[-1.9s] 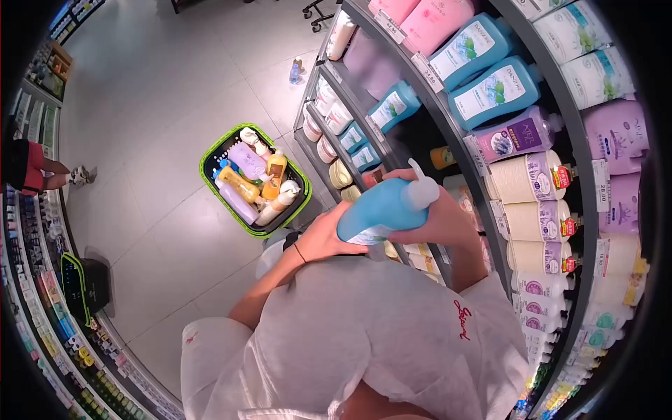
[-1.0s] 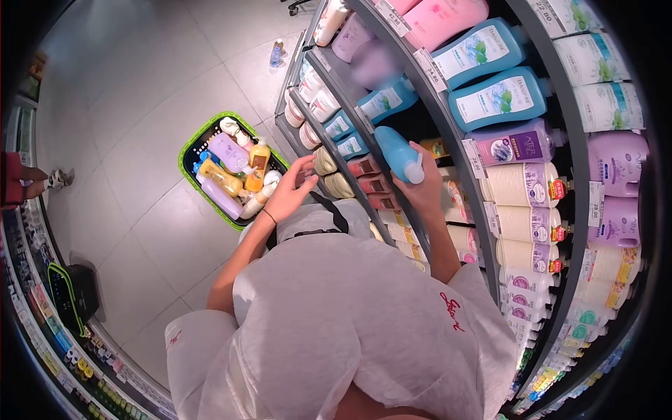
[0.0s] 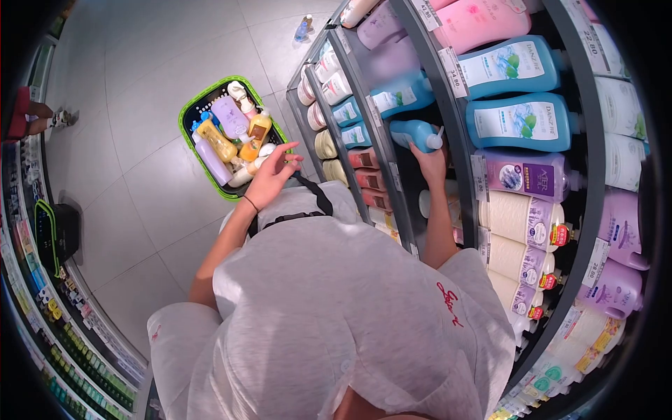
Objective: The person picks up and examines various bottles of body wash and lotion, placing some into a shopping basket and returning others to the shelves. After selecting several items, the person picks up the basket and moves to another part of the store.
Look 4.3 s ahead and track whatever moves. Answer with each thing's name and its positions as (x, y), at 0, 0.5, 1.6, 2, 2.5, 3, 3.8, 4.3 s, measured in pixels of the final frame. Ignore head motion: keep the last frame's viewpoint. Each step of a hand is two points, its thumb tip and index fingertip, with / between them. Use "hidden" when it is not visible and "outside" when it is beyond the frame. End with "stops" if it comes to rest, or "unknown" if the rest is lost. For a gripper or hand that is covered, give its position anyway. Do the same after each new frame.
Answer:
left hand: (296, 162)/(299, 144) (294, 164)/(296, 146) (289, 160)/(293, 145) (264, 167)/(267, 155) (222, 229)/(222, 229) (224, 222)/(224, 221) (229, 160)/(210, 165) (217, 151)/(199, 157)
right hand: (413, 143)/(432, 127) (422, 133)/(429, 130) (421, 127)/(438, 122) (424, 130)/(440, 122) (373, 191)/(378, 182) (341, 183)/(340, 179) (326, 160)/(325, 159) (302, 196)/(297, 193)

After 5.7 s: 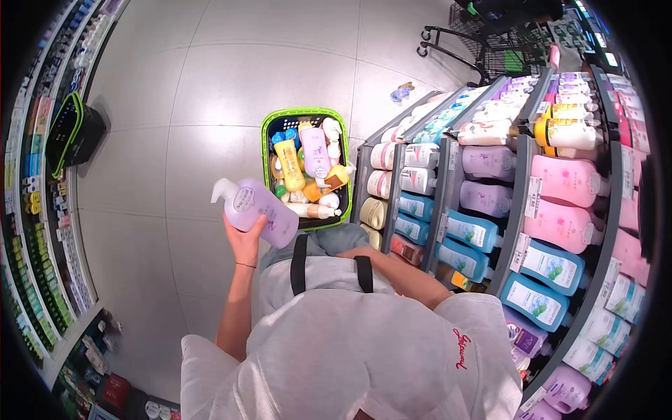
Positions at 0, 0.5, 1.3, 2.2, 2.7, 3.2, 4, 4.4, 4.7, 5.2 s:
lavender pump bottle: (260, 213) (276, 213) (285, 213) (305, 208) (323, 200) (327, 201) (319, 200) (315, 201) (323, 202) (375, 193)
left hand: (264, 215)/(238, 201) (282, 218)/(257, 200) (293, 218)/(270, 200) (312, 218)/(290, 189) (337, 210)/(319, 175) (340, 214)/(325, 179) (332, 211)/(317, 176) (330, 210)/(313, 175) (340, 213)/(325, 177) (394, 174)/(391, 163)
right hand: (335, 263)/(331, 264) (330, 267)/(327, 265) (335, 255)/(336, 252) (366, 294)/(361, 293) (374, 304)/(367, 302) (375, 304)/(368, 302) (377, 303)/(370, 301) (377, 305)/(370, 303) (365, 302)/(359, 301) (458, 240)/(455, 223)

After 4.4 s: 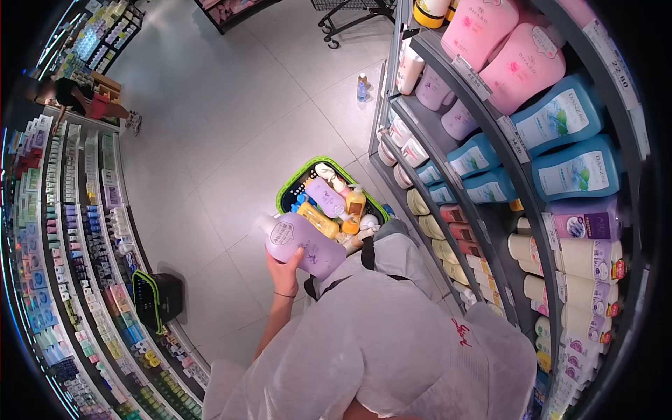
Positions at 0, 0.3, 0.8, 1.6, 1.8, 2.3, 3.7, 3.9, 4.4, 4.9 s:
lavender pump bottle: (306, 246) (308, 244) (333, 212) (413, 151) (423, 120) (419, 101) (424, 94) (423, 95) (422, 98) (427, 92)
left hand: (301, 249)/(281, 234) (306, 247)/(285, 231) (303, 200)/(314, 187) (359, 177)/(338, 161) (333, 220)/(316, 213) (330, 283)/(317, 281) (335, 300)/(330, 298) (335, 300)/(330, 297) (340, 298)/(333, 295) (337, 303)/(330, 302)
right hand: (456, 282)/(451, 283) (444, 286)/(439, 288) (428, 190)/(422, 175) (412, 166)/(418, 132) (419, 136)/(430, 108) (412, 107)/(428, 84) (419, 86)/(432, 71) (421, 86)/(434, 71) (420, 87)/(428, 82) (417, 126)/(438, 107)

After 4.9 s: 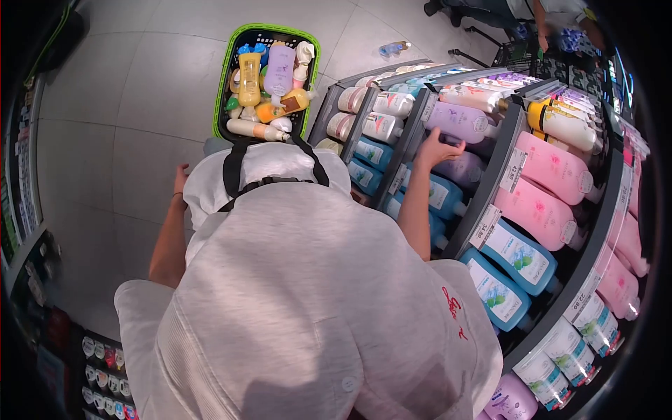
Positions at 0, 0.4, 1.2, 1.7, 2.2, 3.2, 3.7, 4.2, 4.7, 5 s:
lavender pump bottle: (279, 70) (279, 70) (280, 75) (280, 72) (274, 76) (285, 103) (351, 104) (381, 101) (408, 139) (440, 185)
left hand: (194, 171)/(187, 163) (202, 141)/(197, 136) (281, 80)/(271, 85) (283, 78)/(279, 78) (274, 86)/(269, 85) (228, 66)/(262, 80) (349, 126)/(335, 87) (366, 120)/(354, 69) (393, 140)/(394, 96) (415, 175)/(423, 138)
right hand: (436, 129)/(462, 142) (327, 179)/(321, 182) (312, 188)/(310, 189) (319, 183)/(315, 183) (295, 88)/(298, 66) (298, 117)/(279, 104) (369, 102)/(355, 90) (409, 112)/(389, 86) (441, 176)/(401, 95) (445, 244)/(450, 121)

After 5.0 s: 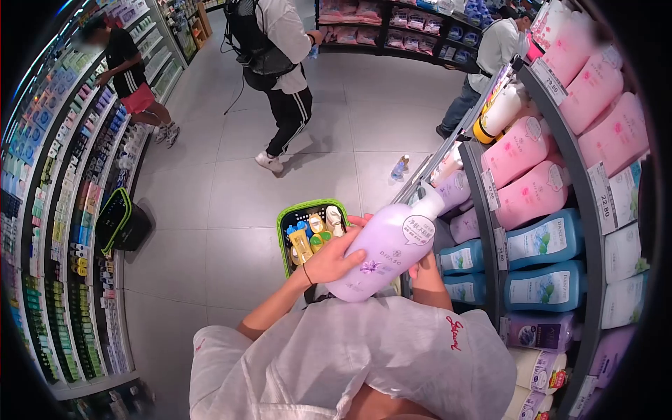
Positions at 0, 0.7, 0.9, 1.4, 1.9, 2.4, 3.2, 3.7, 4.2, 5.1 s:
lavender pump bottle: (382, 250) (403, 260) (394, 259) (365, 251) (342, 252) (337, 244) (360, 249) (412, 243) (427, 252) (444, 224)
left hand: (365, 254)/(369, 233) (384, 239)/(399, 250) (377, 238)/(391, 245) (347, 237)/(366, 240) (319, 239)/(345, 240) (315, 251)/(319, 238) (357, 272)/(355, 235) (407, 257)/(414, 224) (430, 259)/(437, 231) (451, 240)/(459, 210)
right hand: (418, 280)/(370, 215) (403, 221)/(379, 211) (408, 231)/(373, 213) (375, 244)/(370, 225) (344, 245)/(352, 226) (311, 257)/(329, 235) (355, 269)/(365, 242) (410, 260)/(432, 227) (438, 261)/(456, 242) (457, 235)/(471, 222)

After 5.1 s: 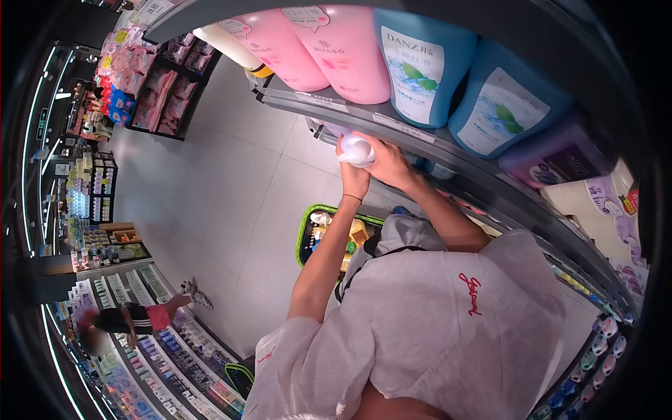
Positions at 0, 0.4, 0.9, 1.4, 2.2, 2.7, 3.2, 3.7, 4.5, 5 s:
lavender pump bottle: (357, 150) (355, 143) (358, 140) (363, 133) (373, 127) (373, 127) (373, 127) (373, 127) hidden hidden
green-rimmed shopping basket filled with bottles: (336, 239) (336, 239) (336, 239) (336, 239) (336, 239) (336, 239) (336, 239) (336, 239) (378, 252) (406, 259)
left hand: (374, 158)/(342, 133) (373, 154)/(346, 132) (371, 157)/(346, 131) (343, 241)/(339, 234) (367, 311)/(364, 307) (364, 313)/(363, 309) (351, 316)/(352, 312) (419, 326)/(419, 325) unknown
right hand: (364, 159)/(358, 135) (363, 151)/(365, 134) (360, 149)/(367, 135) (361, 141)/(367, 129) (356, 206)/(364, 173) (455, 271)/(459, 265) (420, 246)/(421, 243) (397, 239)/(399, 231) unknown

